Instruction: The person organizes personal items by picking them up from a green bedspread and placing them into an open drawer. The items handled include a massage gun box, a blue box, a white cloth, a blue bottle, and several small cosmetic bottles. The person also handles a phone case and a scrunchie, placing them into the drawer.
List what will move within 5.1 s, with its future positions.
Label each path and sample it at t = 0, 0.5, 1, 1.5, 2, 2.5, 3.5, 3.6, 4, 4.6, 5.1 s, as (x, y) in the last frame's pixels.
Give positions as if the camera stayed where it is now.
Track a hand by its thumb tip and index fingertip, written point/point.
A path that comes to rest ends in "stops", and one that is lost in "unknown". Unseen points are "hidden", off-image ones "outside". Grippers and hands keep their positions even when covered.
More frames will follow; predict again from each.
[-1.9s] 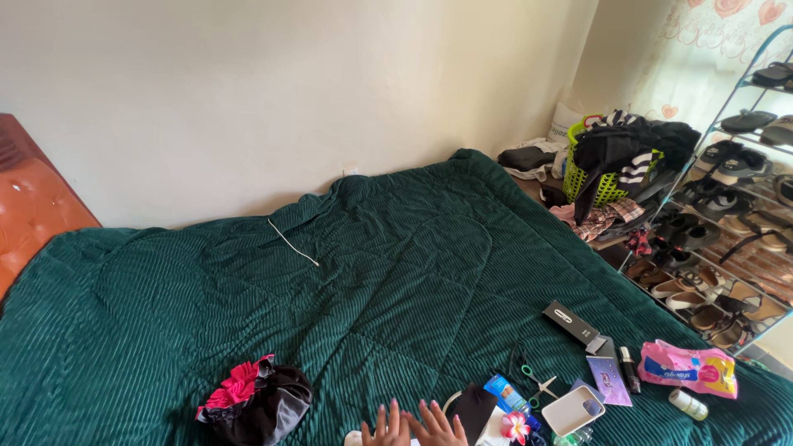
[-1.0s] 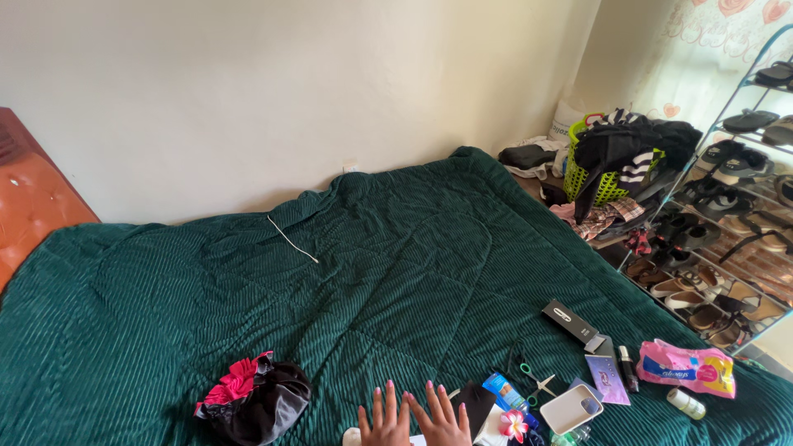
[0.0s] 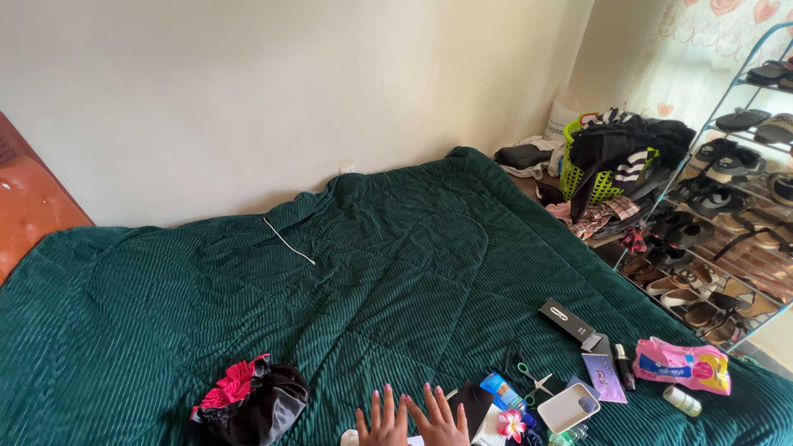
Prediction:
massage gun box: hidden outside outside (414, 444) (418, 424) (405, 413) outside outside outside outside outside
left hand: (411, 424)/(401, 395) (412, 419)/(402, 384) (406, 422)/(388, 387) outside outside/(403, 438) (402, 430)/(383, 427) outside outside outside/(388, 444) outside outside
right hand: (413, 418)/(407, 389) (420, 415)/(412, 383) (445, 417)/(432, 401) outside/(450, 443) (438, 440)/(441, 430) (429, 422)/(432, 417) outside/(446, 440) outside/(441, 436) outside/(464, 433) outside outside

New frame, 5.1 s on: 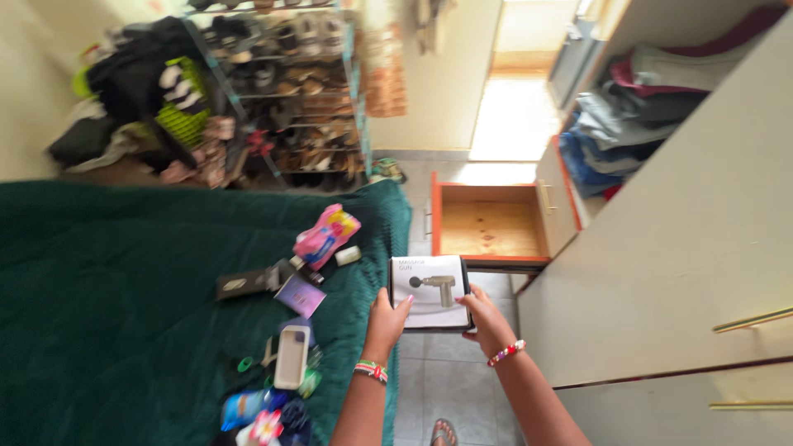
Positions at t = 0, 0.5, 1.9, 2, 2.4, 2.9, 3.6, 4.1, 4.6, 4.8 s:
massage gun box: (429, 294) (471, 224) (503, 204) (515, 209) stops
left hand: (410, 296)/(396, 293) (455, 230)/(443, 229) (490, 213)/(481, 207) (491, 215)/(482, 211) (491, 220)/(486, 216) (469, 203)/(469, 205) (378, 213)/(378, 210) (334, 256)/(331, 253) (332, 306)/(328, 304) (329, 332)/(324, 331)
right hand: (460, 297)/(464, 283) (493, 230)/(500, 230) (516, 224)/(524, 222) (512, 225)/(520, 228) (509, 226)/(513, 227) (487, 200)/(483, 200) (390, 202)/(381, 202) (336, 240)/(327, 244) (322, 293)/(315, 302) (318, 321)/(312, 330)

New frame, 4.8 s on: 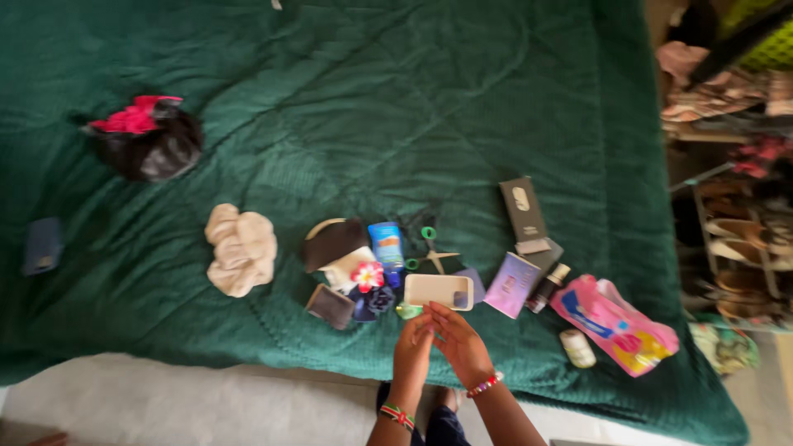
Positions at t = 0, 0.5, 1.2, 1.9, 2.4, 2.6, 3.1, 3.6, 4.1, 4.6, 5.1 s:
small navy blue box: (472, 282) (472, 282) (472, 282) (438, 269) (493, 316) (524, 355) outside outside outside outside outside
cream phone case: (439, 291) (439, 291) (418, 268) (393, 257) stops
left hand: (430, 327)/(432, 316) (402, 307)/(397, 297) (394, 284)/(397, 285) (396, 283)/(396, 279) (473, 314)/(474, 302) (501, 351)/(504, 341) outside outside outside outside outside
right hand: (446, 317)/(432, 303) (433, 309)/(442, 298) (457, 288)/(457, 281) (443, 273)/(441, 281) (496, 329)/(493, 321) (539, 380)/(523, 364) outside outside outside outside outside

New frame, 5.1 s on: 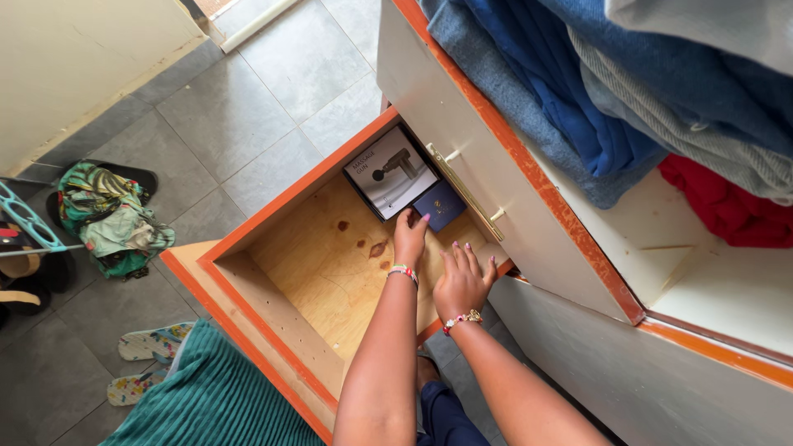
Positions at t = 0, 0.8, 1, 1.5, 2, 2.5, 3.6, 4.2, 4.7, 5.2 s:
small navy blue box: (439, 206) (475, 249) (475, 249) (475, 249) (475, 249) (475, 249) hidden hidden hidden hidden
left hand: (426, 215)/(412, 209) (426, 253)/(420, 249) (393, 283)/(396, 284) (346, 394)/(350, 374) outside outside outside outside outside outside
right hand: (449, 271)/(444, 253) (451, 270)/(449, 265) (440, 294)/(438, 282) (364, 412)/(353, 380) outside outside outside outside outside outside

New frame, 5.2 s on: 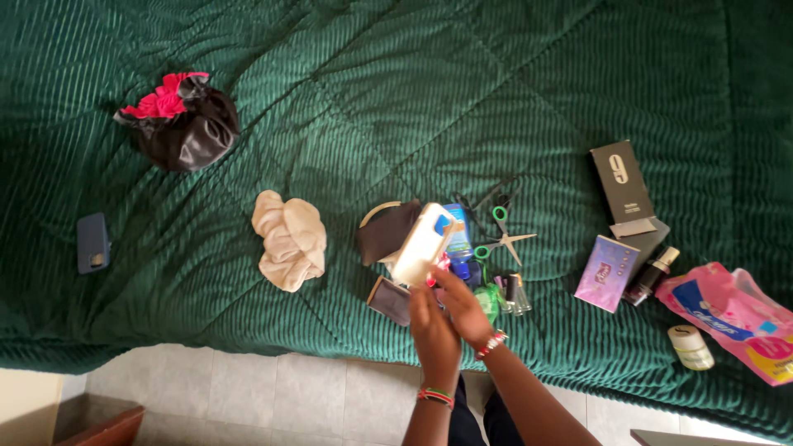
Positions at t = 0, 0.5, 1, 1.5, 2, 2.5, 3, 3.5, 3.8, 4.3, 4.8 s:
cream phone case: (424, 245) (329, 252) (332, 262) (332, 262) (332, 262) (332, 262) (332, 262) (332, 262) (332, 262) (332, 262) hidden
folded white cloth: (392, 263) (392, 263) (392, 263) (405, 263) (397, 283) (434, 313) (487, 315) (483, 310) (479, 311) (528, 336) outside
blue bottle: (456, 235) (456, 235) (456, 235) (456, 235) (456, 235) (456, 235) (456, 235) (456, 235) (434, 233) (484, 273) (622, 429)
pink flower hair clip: (440, 265) (440, 265) (440, 265) (432, 279) (438, 276) (438, 276) (437, 273) (396, 242) (392, 259) stops
flat dark pouch: (388, 232) (388, 232) (353, 206) (362, 202) (362, 202) (362, 202) (362, 202) (362, 202) (362, 202) (362, 202) hidden
cream headband: (377, 209) (377, 209) (366, 234) (394, 228) stops
left hand: (437, 303)/(428, 290) (366, 273)/(361, 262) (366, 271)/(358, 247) (401, 253)/(381, 248) (389, 279)/(390, 262) (423, 295)/(424, 287) (452, 289)/(437, 269) (425, 264)/(408, 239) (459, 257)/(425, 227) (479, 267)/(476, 255) (621, 407)/(636, 438)
right hand: (441, 294)/(436, 272) (399, 292)/(394, 270) (410, 286)/(409, 285) (412, 290)/(404, 289) (415, 279)/(413, 283) (427, 294)/(440, 277) (491, 301)/(497, 294) (490, 293)/(496, 283) (486, 295)/(494, 291) (554, 326)/(555, 321) outside

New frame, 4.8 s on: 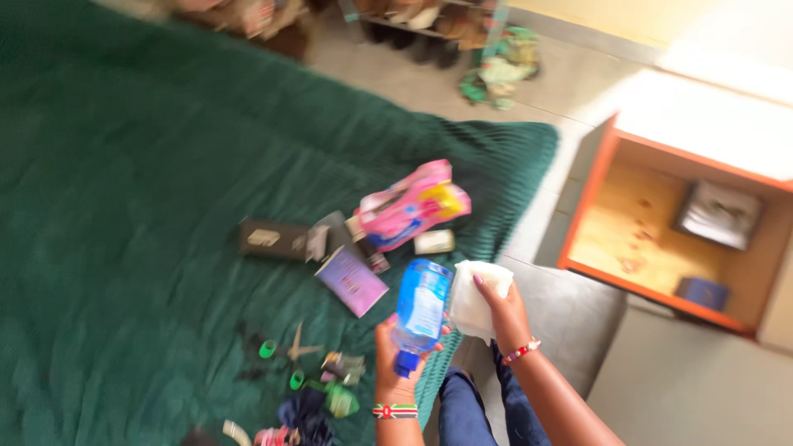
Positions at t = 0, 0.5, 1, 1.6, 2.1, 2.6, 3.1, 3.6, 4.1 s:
folded white cloth: (478, 299) (617, 286) (698, 272) (658, 269) (676, 264) (695, 260) stops
blue bottle: (420, 311) (572, 269) (685, 218) (677, 203) (683, 219) (684, 218) (689, 210) (672, 241) (684, 258)
left hand: (394, 312)/(431, 302) (554, 259)/(569, 261) (670, 207)/(669, 219) (660, 197)/(653, 213) (672, 218)/(659, 226) (668, 219)/(653, 228) (665, 211)/(653, 221) (653, 248)/(633, 239) (661, 276)/(651, 246)
right hand: (479, 278)/(478, 271) (634, 270)/(624, 265) (718, 267)/(707, 266) (672, 275)/(669, 281) (693, 266)/(685, 274) (673, 265)/(679, 266) (668, 252)/(670, 243) (686, 271)/(682, 262) (699, 289)/(698, 281)

